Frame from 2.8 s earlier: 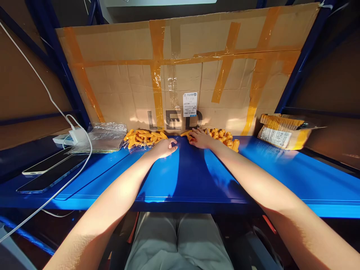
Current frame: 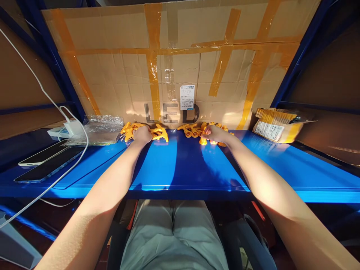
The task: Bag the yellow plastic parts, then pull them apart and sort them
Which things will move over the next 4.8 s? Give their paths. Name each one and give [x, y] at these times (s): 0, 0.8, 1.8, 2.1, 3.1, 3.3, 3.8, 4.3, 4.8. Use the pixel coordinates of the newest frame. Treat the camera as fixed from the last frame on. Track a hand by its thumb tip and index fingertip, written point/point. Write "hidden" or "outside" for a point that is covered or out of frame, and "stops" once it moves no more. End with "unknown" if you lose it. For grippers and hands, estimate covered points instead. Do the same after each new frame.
yellow corkscrew handle with metal spiral: [156, 131] [164, 132] [168, 142] [165, 139] [171, 144] [171, 143] [172, 142] stops
yellow plastic sleeve: [204, 138] [204, 138] [203, 138] [201, 139] [193, 142] [193, 142] [192, 141] [189, 141] [188, 139]
left hand: [148, 134]/[151, 132] [158, 128]/[160, 129] [173, 145]/[173, 145] [169, 145]/[161, 144] [169, 146]/[168, 145] [168, 145]/[168, 145] [170, 145]/[169, 144] stops
right hand: [201, 137]/[204, 136] [200, 137]/[203, 134] [200, 140]/[202, 137] [199, 144]/[201, 142] [199, 144]/[191, 142] [199, 145]/[192, 143] [196, 146]/[190, 142] [188, 144]/[186, 141] [189, 144]/[190, 136]

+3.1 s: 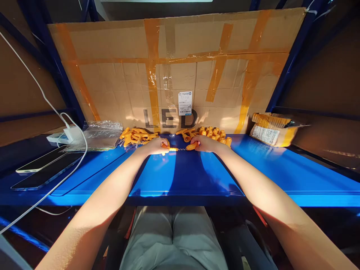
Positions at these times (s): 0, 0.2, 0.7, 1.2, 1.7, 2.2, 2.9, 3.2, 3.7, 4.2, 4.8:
yellow plastic sleeve: [192, 146] [192, 147] [191, 146] [187, 145] stops
left hand: [167, 151]/[167, 150] [167, 150]/[166, 150] [169, 150]/[168, 149] [169, 150]/[170, 148] [169, 149]/[169, 147] [170, 149]/[169, 147] [170, 150]/[169, 147] [169, 149]/[168, 146] [170, 149]/[169, 147] [175, 149]/[170, 145] [177, 147]/[170, 146]
right hand: [197, 149]/[190, 146] [198, 150]/[191, 147] [194, 150]/[189, 146] [187, 149]/[184, 145] [188, 149]/[189, 141] [189, 134]/[192, 149] [188, 136]/[191, 151] [186, 138]/[188, 149] [186, 135]/[191, 151] [188, 133]/[191, 150] [189, 134]/[191, 152]

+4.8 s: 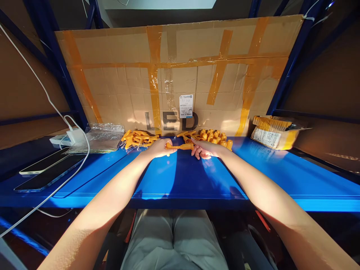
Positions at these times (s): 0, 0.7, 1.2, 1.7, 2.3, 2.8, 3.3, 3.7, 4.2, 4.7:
yellow corkscrew handle with metal spiral: [173, 146] [173, 146] [194, 127] [179, 134] stops
yellow plastic sleeve: [187, 146] [187, 146] [205, 126] [187, 136] hidden hidden hidden hidden hidden hidden
yellow corkscrew handle with metal spiral: hidden hidden [168, 148] [169, 150] [169, 149] [165, 155] [167, 153] [168, 153] [169, 153] [171, 151]
yellow plastic sleeve: hidden hidden hidden hidden hidden [213, 143] [209, 145] [198, 147] [195, 146] [187, 149]
left hand: [178, 150]/[172, 148] [178, 149]/[172, 147] [164, 149]/[171, 144] [167, 151]/[170, 149] [167, 151]/[170, 151] [166, 148]/[162, 151] [168, 156]/[165, 153] [164, 156]/[165, 154] [164, 156]/[165, 154] [170, 154]/[170, 154]
right hand: [190, 136]/[193, 154] [189, 145]/[190, 145] [199, 127]/[203, 122] [186, 138]/[179, 133] unknown

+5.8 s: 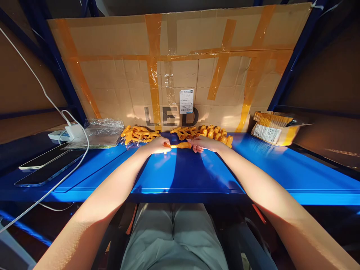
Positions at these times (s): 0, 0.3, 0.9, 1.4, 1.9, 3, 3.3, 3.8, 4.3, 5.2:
left hand: [170, 150]/[169, 150] [170, 150]/[169, 151] [170, 149]/[170, 150] [170, 148]/[170, 148] [173, 148]/[171, 149] [178, 148]/[174, 144] stops

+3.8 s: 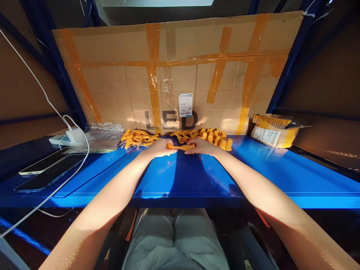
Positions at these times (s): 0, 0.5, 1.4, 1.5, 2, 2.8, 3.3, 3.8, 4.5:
yellow corkscrew handle with metal spiral: [174, 147] [173, 146] [174, 146] [174, 146] [173, 147] [174, 146] [175, 146] [173, 137] [170, 133]
yellow plastic sleeve: [188, 147] [188, 146] [189, 148] [188, 148] [187, 147] [188, 149] [189, 148] [187, 136] [180, 135]
left hand: [178, 151]/[172, 150] [177, 150]/[172, 150] [179, 151]/[173, 148] [179, 151]/[173, 148] [179, 152]/[171, 149] [179, 152]/[173, 147] [179, 151]/[174, 146] [176, 145]/[174, 132] [171, 152]/[171, 152]
right hand: [183, 153]/[186, 150] [184, 151]/[186, 151] [183, 147]/[188, 153] [183, 146]/[187, 153] [181, 151]/[185, 149] [181, 151]/[187, 154] [183, 149]/[187, 154] [186, 135]/[188, 134] [174, 139]/[171, 138]

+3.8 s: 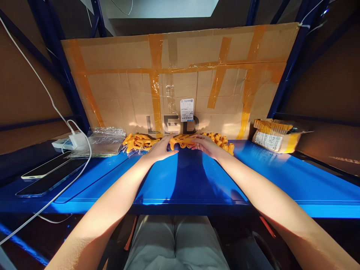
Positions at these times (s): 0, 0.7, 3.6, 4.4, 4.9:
left hand: [177, 150]/[175, 137] [172, 157]/[173, 156] [164, 151]/[170, 147] [163, 150]/[166, 141] [161, 143]/[164, 138]
right hand: [188, 139]/[189, 139] [176, 143]/[172, 142] [169, 146]/[166, 145] [170, 144]/[167, 144] [166, 140]/[163, 145]

